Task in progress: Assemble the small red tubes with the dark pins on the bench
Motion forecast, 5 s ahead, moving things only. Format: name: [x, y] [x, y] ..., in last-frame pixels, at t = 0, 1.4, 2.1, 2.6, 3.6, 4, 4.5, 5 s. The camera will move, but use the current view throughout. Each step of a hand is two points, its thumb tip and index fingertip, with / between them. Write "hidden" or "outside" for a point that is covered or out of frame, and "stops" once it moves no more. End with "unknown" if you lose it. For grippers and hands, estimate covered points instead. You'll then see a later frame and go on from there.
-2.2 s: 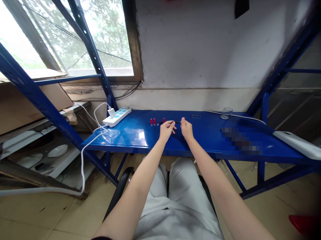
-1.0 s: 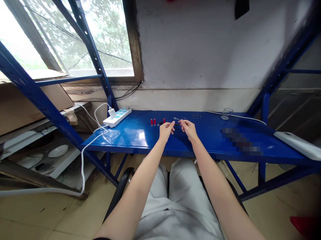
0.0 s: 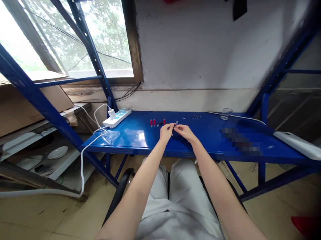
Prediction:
small black cap: [174, 127] [185, 121] stops
small clear tube: [177, 123] [188, 119] stops
small red cap: [164, 121] [164, 121] [164, 121] [164, 120] [172, 125] [172, 125] [171, 125] [167, 124]
left hand: [173, 124]/[175, 124] [170, 124]/[173, 127] [160, 123]/[160, 120] [165, 124]/[168, 119] [169, 125]/[172, 123] [168, 124]/[170, 123] [168, 124]/[170, 123] [165, 122]/[165, 121]
right hand: [174, 128]/[175, 130] [186, 124]/[187, 123] [189, 116]/[187, 116] [181, 123]/[179, 123] [177, 124]/[176, 129] [175, 125]/[176, 128] stops

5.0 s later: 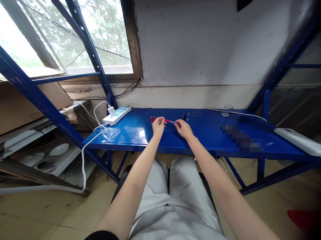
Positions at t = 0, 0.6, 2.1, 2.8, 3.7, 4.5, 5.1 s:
small red cap: [167, 121] [171, 125] [186, 119] stops
small clear tube: [172, 122] [172, 122] [189, 118] stops
left hand: [165, 119]/[165, 118] [171, 122]/[169, 121] [167, 122]/[169, 121] [167, 122]/[169, 122] [161, 119]/[162, 119] [167, 122]/[168, 124] [173, 120]/[171, 113]
right hand: [175, 124]/[174, 123] [172, 126]/[173, 127] [186, 121]/[187, 122] [189, 122]/[189, 121] [187, 123]/[190, 122] [177, 122]/[174, 120] [176, 121]/[176, 120]

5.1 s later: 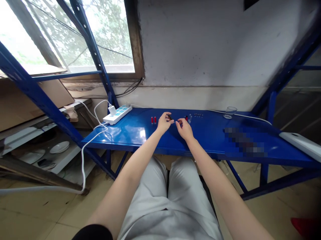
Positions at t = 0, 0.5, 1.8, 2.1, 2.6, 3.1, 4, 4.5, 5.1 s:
left hand: [173, 121]/[172, 114] [173, 122]/[169, 120] [171, 121]/[171, 122] [171, 121]/[170, 123] [170, 120]/[170, 122] [168, 120]/[168, 121] [161, 119]/[163, 122] [171, 121]/[170, 123] [171, 122]/[171, 124]
right hand: [177, 122]/[177, 121] [176, 123]/[176, 127] [177, 121]/[178, 127] [176, 122]/[177, 127] [176, 123]/[176, 126] [176, 123]/[175, 126] [178, 122]/[176, 123] [174, 125]/[173, 127] [172, 126]/[171, 130]

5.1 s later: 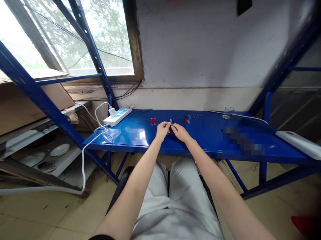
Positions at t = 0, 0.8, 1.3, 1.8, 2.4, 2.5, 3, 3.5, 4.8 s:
small black cap: [168, 127] [172, 127] [187, 122] [185, 123] [185, 123] [185, 123] [185, 123] hidden hidden
small clear tube: [171, 122] [175, 126] [189, 121] [188, 120] [189, 122] [189, 121] [189, 121] hidden [189, 122]
left hand: [171, 123]/[171, 125] [171, 124]/[172, 126] [169, 123]/[170, 126] [170, 125]/[171, 126] [170, 125]/[170, 127] [170, 125]/[170, 127] [170, 125]/[171, 127] [169, 125]/[171, 127] [159, 119]/[159, 120]
right hand: [172, 127]/[171, 130] [170, 131]/[172, 131] [186, 124]/[188, 125] [185, 123]/[187, 124] [190, 125]/[190, 125] [189, 124]/[190, 125] [188, 125]/[190, 125] [184, 118]/[185, 120] [175, 125]/[177, 127]

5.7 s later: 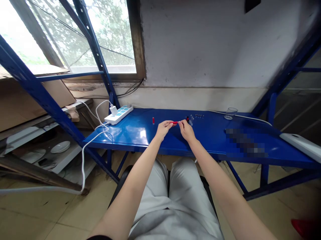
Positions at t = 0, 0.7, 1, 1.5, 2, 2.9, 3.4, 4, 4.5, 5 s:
small red cap: [175, 123] [173, 123] [173, 123] [174, 125] [175, 126] [190, 125] stops
small clear tube: [179, 123] [178, 123] [177, 123] [177, 120] [176, 122] [191, 121] stops
right hand: [179, 122]/[179, 125] [180, 123]/[178, 124] [178, 124]/[176, 124] [181, 122]/[180, 123] [175, 126]/[175, 128] [188, 126]/[189, 127] [188, 126]/[189, 128] [190, 127]/[190, 128] stops

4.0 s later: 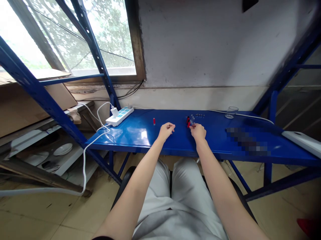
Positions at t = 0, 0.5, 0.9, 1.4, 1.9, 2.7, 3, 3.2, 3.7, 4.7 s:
small red cap: [154, 121] [154, 121] [154, 121] [154, 121] [154, 121] [164, 122] [167, 123] [168, 123] [169, 125] [166, 121]
small clear tube: [154, 125] [154, 125] [154, 125] [154, 125] [154, 125] [166, 124] [170, 123] [172, 125] [172, 126] [179, 122]
left hand: [175, 125]/[175, 128] [175, 125]/[175, 128] [175, 125]/[175, 128] [174, 125]/[175, 128] [146, 110]/[146, 108] [161, 120]/[160, 123] [164, 118]/[167, 122] [166, 119]/[169, 123] [167, 119]/[169, 124] [170, 121]/[169, 123]
right hand: [191, 127]/[191, 128] [193, 126]/[193, 129] [192, 126]/[193, 128] [195, 121]/[195, 119] [176, 128]/[175, 127] [175, 129]/[173, 128] [174, 127]/[174, 127] [173, 127]/[174, 128] [174, 128]/[173, 128] [180, 125]/[180, 125]

